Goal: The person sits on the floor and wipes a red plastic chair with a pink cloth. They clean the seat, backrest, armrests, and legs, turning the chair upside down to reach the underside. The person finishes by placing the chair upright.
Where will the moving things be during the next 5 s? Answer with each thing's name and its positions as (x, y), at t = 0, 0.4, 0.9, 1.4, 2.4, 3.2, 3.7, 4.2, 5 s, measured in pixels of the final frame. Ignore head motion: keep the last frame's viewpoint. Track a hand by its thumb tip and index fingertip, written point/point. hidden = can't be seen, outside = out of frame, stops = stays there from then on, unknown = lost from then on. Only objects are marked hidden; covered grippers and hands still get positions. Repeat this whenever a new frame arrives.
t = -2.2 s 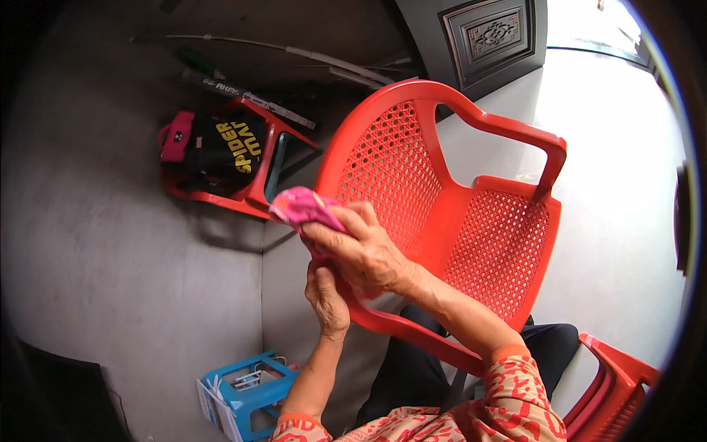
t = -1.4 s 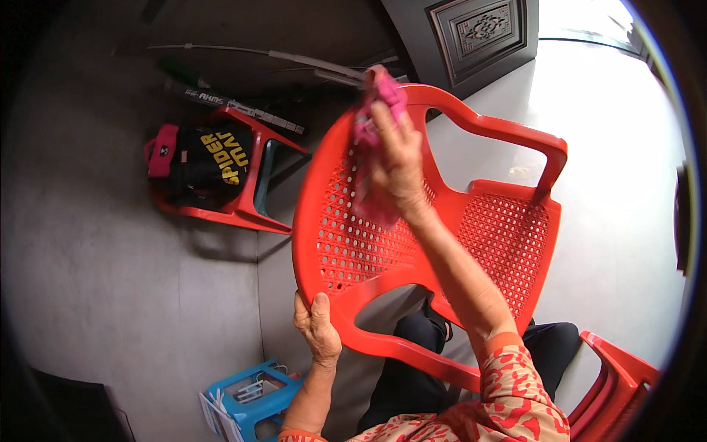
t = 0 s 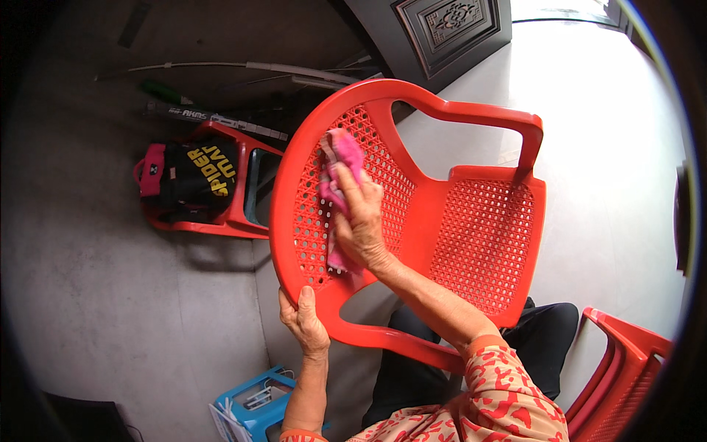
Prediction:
pink cloth: (340, 190) (370, 169) (383, 206) (319, 239) (364, 215) (307, 283) (348, 190) (282, 302) (353, 166)
left hand: (303, 289)/(300, 273) (305, 291)/(300, 275) (306, 286)/(303, 271) (303, 286)/(299, 269) (301, 289)/(295, 270) (291, 288)/(296, 267) (285, 292)/(303, 272) (313, 289)/(296, 274) (295, 288)/(302, 268)
right hand: (342, 209)/(340, 168) (361, 181)/(369, 151) (381, 207)/(392, 179) (322, 262)/(312, 222) (357, 213)/(358, 184) (321, 297)/(293, 280) (344, 190)/(346, 161) (309, 318)/(280, 316) (349, 172)/(351, 141)

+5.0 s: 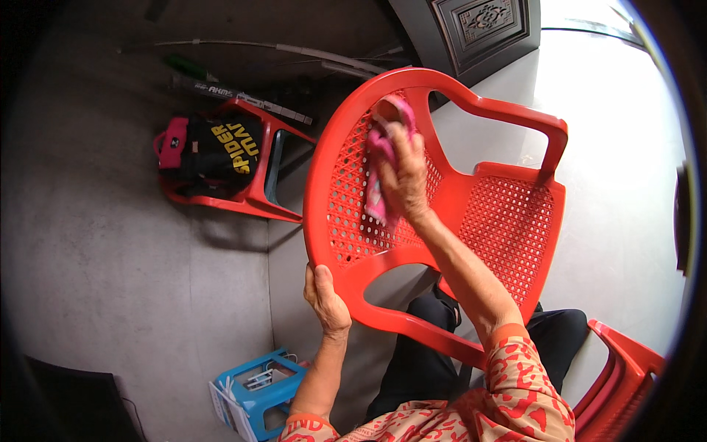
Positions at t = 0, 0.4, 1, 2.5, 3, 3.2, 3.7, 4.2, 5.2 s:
red plastic armchair: (447, 208) (451, 217) (449, 211) (444, 219) (449, 220) (449, 217) (452, 214) (436, 235) (422, 258)
pink cloth: (384, 149) (339, 233) (379, 202) (374, 219) (344, 255) (371, 237) (424, 229) (378, 265) (355, 307)
left hand: (317, 266)/(325, 247) (314, 264)/(322, 245) (317, 264)/(326, 244) (318, 265)/(328, 249) (312, 263)/(329, 248) (312, 265)/(324, 249) (313, 265)/(323, 250) (315, 259)/(332, 250) (300, 275)/(343, 277)
right hand: (380, 155)/(385, 124) (343, 258)/(336, 238) (368, 196)/(379, 158) (367, 215)/(372, 183) (349, 274)/(339, 252) (362, 231)/(366, 211) (420, 210)/(428, 201) (372, 259)/(370, 235) (360, 320)/(334, 305)

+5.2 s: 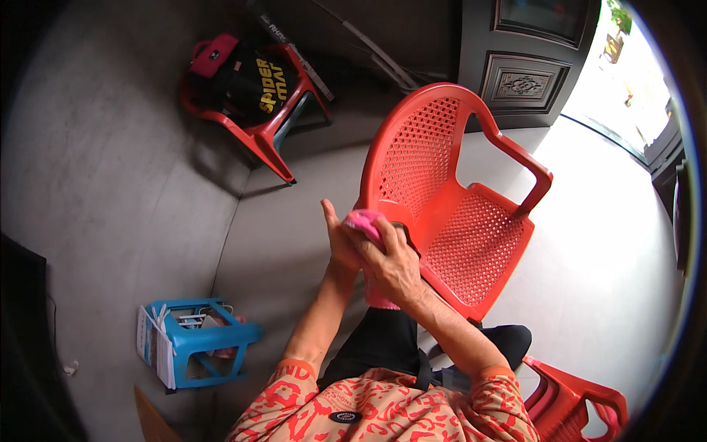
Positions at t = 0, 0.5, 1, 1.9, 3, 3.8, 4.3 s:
red plastic armchair: (442, 213) (453, 199) (453, 189) (460, 192) (466, 188) (479, 180) (480, 177)
pink cloth: (370, 241) (371, 177) (431, 99) (480, 131) (480, 135) (450, 181) (452, 149)
left hand: (318, 203)/(367, 212) (337, 199)/(361, 182) (373, 221)/(365, 205) (363, 227)/(345, 202) (359, 220)/(345, 195) (368, 167)/(362, 155) (368, 168)/(362, 155)
right hand: (367, 256)/(354, 231) (362, 176)/(359, 153) (426, 96)/(432, 83) (479, 120)/(486, 110) (483, 124)/(491, 115) (450, 171)/(452, 155) (450, 142)/(464, 124)

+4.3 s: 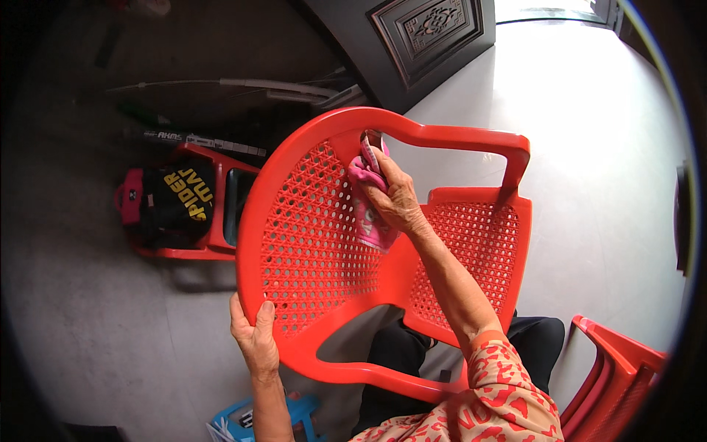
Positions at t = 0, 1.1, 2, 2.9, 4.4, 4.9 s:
pink cloth: (369, 190) (352, 188) (333, 202) (341, 267) (299, 282) (370, 217)
right hand: (362, 182)/(368, 147) (353, 201)/(340, 172) (333, 216)/(319, 188) (327, 267)/(321, 210) (290, 279)/(286, 259) (365, 208)/(380, 188)

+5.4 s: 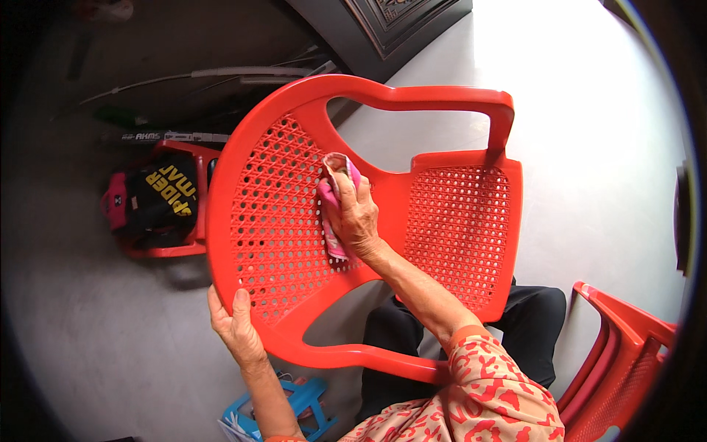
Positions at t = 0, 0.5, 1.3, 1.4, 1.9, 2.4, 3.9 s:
red plastic armchair: (387, 221) (381, 223) (384, 227) (384, 227) (389, 225) (387, 231) (384, 245)
pink cloth: (335, 199) (396, 208) (376, 243) (373, 249) (419, 176) (486, 196) (407, 295)
right hand: (326, 195)/(335, 169) (398, 203)/(395, 184) (380, 256)/(370, 225) (381, 263)/(366, 237) (419, 182)/(415, 146) (492, 185)/(499, 152) (406, 304)/(394, 297)

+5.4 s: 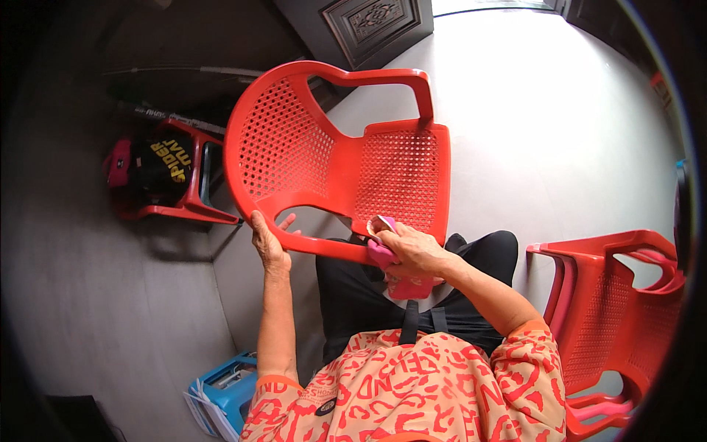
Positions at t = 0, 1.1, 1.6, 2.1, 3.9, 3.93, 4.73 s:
red plastic armchair: (345, 175) (354, 168) (370, 171) (370, 168) (384, 167) (384, 166) (376, 169)
pink cloth: (391, 256) (365, 292) (506, 191) (450, 127) (491, 187) (492, 185) (451, 130)
left hand: (254, 210)/(262, 208) (308, 235)/(299, 236) (294, 227)/(277, 220) (294, 229)/(278, 220) (289, 227)/(271, 215) stops
right hand: (390, 269)/(378, 237) (363, 308)/(345, 274) (495, 187)/(508, 159) (438, 119)/(443, 102) (486, 186)/(497, 169) (485, 186)/(495, 167) (443, 124)/(440, 113)

